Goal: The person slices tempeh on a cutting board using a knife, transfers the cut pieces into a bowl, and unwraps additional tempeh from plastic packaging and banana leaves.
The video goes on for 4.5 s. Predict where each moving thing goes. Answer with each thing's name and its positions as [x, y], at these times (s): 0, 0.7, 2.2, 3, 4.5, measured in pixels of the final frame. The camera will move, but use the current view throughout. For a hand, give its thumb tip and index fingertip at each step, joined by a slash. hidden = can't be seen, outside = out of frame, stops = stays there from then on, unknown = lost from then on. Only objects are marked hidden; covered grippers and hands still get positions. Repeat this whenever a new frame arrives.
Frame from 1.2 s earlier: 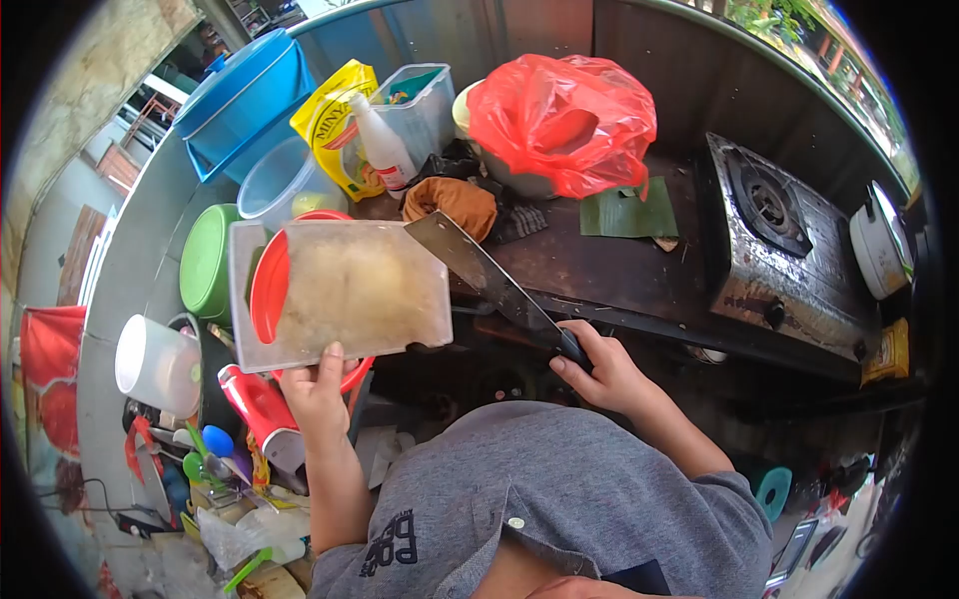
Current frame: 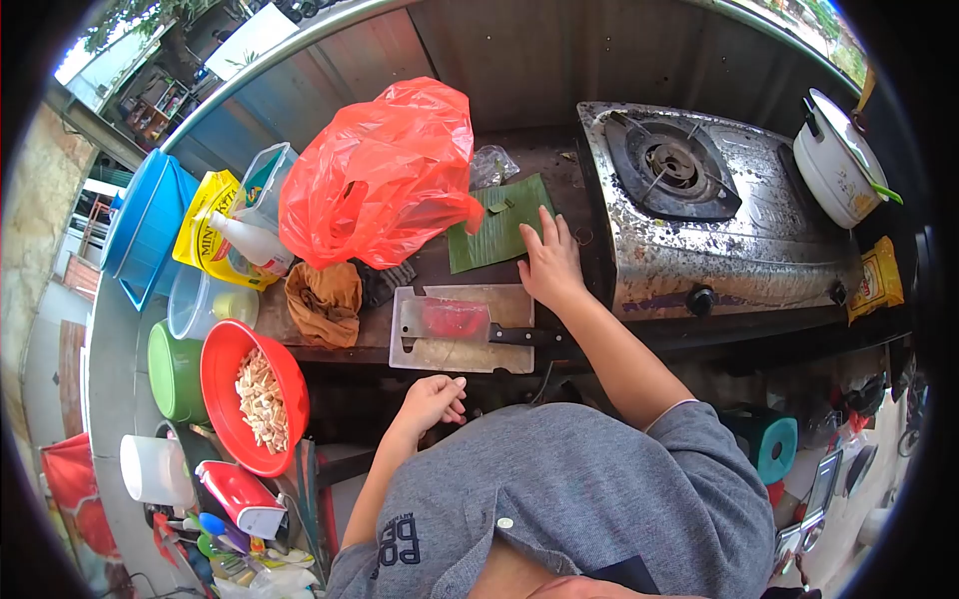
green banana leaf wrapping: [501, 225] [508, 217] [446, 266] [456, 381] [374, 594]
clear plastic wrapper: [491, 165] [491, 165] [493, 158] [483, 253] [394, 598]
left hand: [463, 381]/[463, 396] [512, 218]/[494, 198] [438, 269]/[427, 253] [448, 394]/[450, 367] outside
right hand: [524, 260]/[527, 226] [524, 252]/[523, 241] [458, 185]/[457, 167] [504, 247]/[496, 233] [276, 439]/[257, 435]

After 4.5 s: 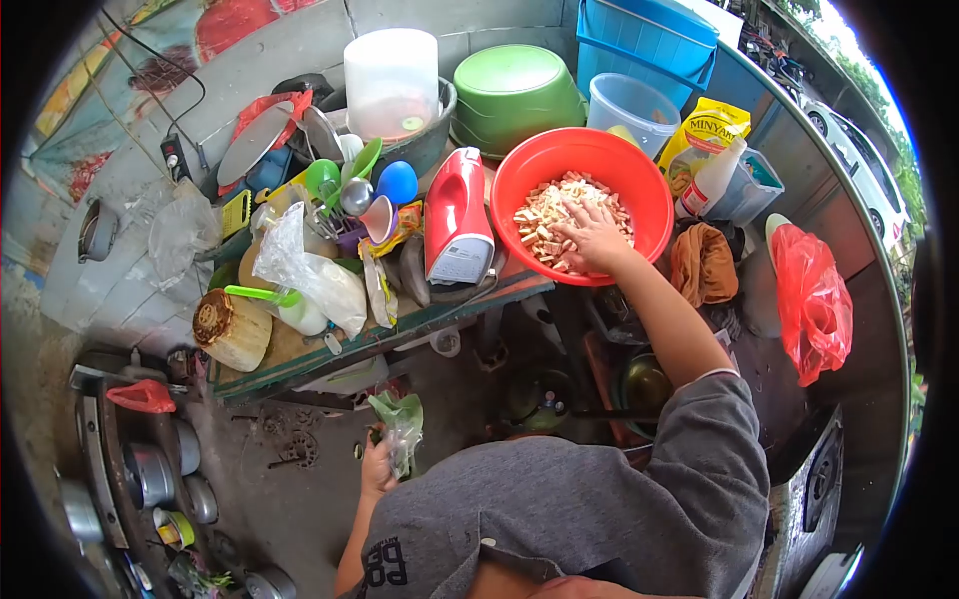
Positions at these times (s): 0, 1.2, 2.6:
green banana leaf wrapping: [394, 419] [282, 505] [174, 557]
left hand: [391, 437]/[382, 421] [284, 487]/[280, 472] [172, 550]/[173, 542]
right hand: [568, 254]/[556, 226] [272, 516]/[252, 497] [168, 558]/[164, 556]

